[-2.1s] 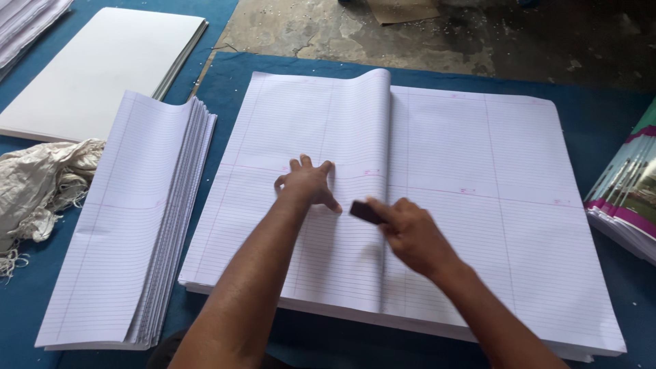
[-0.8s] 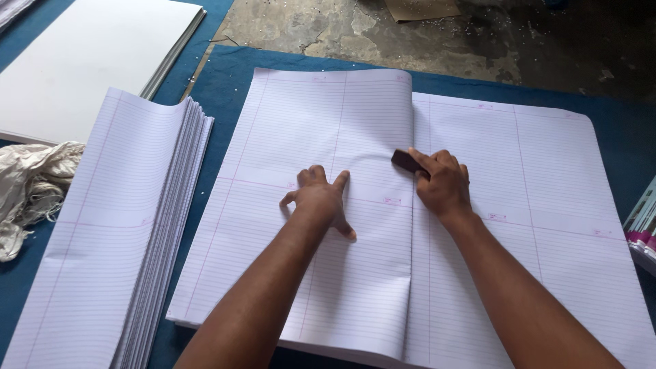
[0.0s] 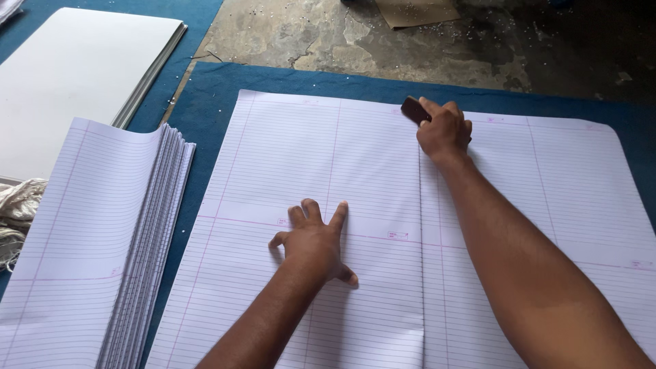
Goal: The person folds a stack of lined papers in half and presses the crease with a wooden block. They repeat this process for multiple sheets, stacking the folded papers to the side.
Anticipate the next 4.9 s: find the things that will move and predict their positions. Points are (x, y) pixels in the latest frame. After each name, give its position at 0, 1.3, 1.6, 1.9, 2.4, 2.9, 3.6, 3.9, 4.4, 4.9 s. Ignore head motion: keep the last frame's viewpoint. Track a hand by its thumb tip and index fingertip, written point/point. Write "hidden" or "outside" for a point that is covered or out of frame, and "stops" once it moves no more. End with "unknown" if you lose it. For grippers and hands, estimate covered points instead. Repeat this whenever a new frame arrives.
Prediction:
dark wooden block: (420, 115) (416, 184) (409, 225) (405, 269) outside outside (567, 288) (554, 283) (592, 316) (592, 316)
folded bunch of lined sheets: (313, 228) (303, 241) (300, 243) (303, 241) (304, 243) (304, 242) (303, 244) (303, 245) (309, 244) (337, 251)
left hand: (357, 289)/(344, 205) (355, 291)/(341, 206) (354, 291)/(334, 208) (355, 289)/(329, 217) (354, 285)/(327, 221) (354, 285)/(328, 219) (355, 286)/(326, 219) (356, 286)/(326, 220) (335, 259)/(316, 237) (245, 248)/(218, 242)
right hand: (423, 125)/(423, 100) (421, 194)/(414, 168) (421, 236)/(405, 208) (421, 281)/(399, 251) outside/(397, 357) outside (566, 304)/(571, 273) (541, 295)/(549, 267) (416, 252)/(426, 255) (448, 246)/(447, 261)

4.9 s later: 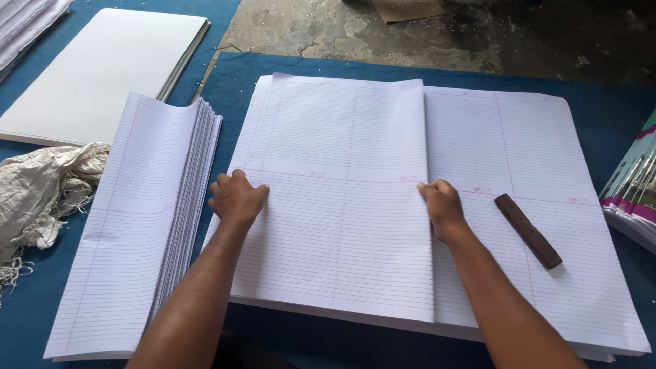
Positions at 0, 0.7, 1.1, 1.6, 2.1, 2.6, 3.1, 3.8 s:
folded bunch of lined sheets: (336, 190) (370, 200) (364, 198) (351, 191) (343, 192) (343, 194) (343, 194) (346, 188)
left hand: (266, 189)/(246, 186) (300, 200)/(295, 193) (298, 194)/(297, 190) (313, 197)/(299, 193) (309, 199)/(299, 193) (306, 198)/(301, 192) (303, 198)/(301, 191) (309, 188)/(313, 185)
right hand: (420, 183)/(420, 195) (437, 176)/(429, 180) (388, 202)/(419, 166) (346, 201)/(375, 160) (360, 185)/(380, 156) (362, 189)/(380, 161) (358, 191)/(377, 162) (391, 177)/(394, 164)

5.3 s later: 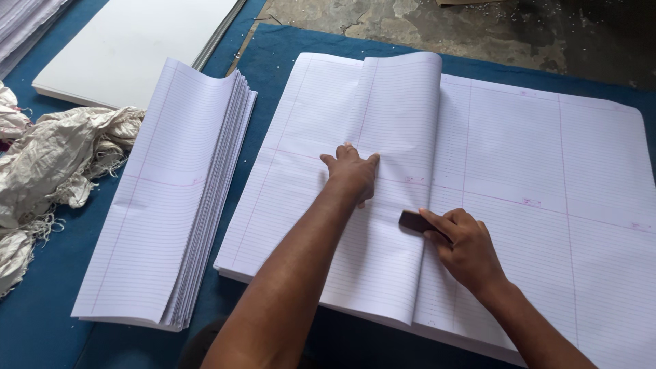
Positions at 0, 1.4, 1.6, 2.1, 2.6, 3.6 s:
dark wooden block: (422, 223) (449, 79) (449, 75) (442, 105) (429, 159) (418, 271)
left hand: (359, 200)/(377, 153) (357, 179)/(380, 153) (358, 177)/(377, 153) (359, 182)/(377, 153) (357, 201)/(375, 159) (354, 182)/(357, 175)
right hand: (426, 236)/(420, 213) (448, 90)/(457, 73) (449, 88)/(458, 72) (442, 117)/(448, 97) (429, 168)/(430, 148) (417, 270)/(407, 251)

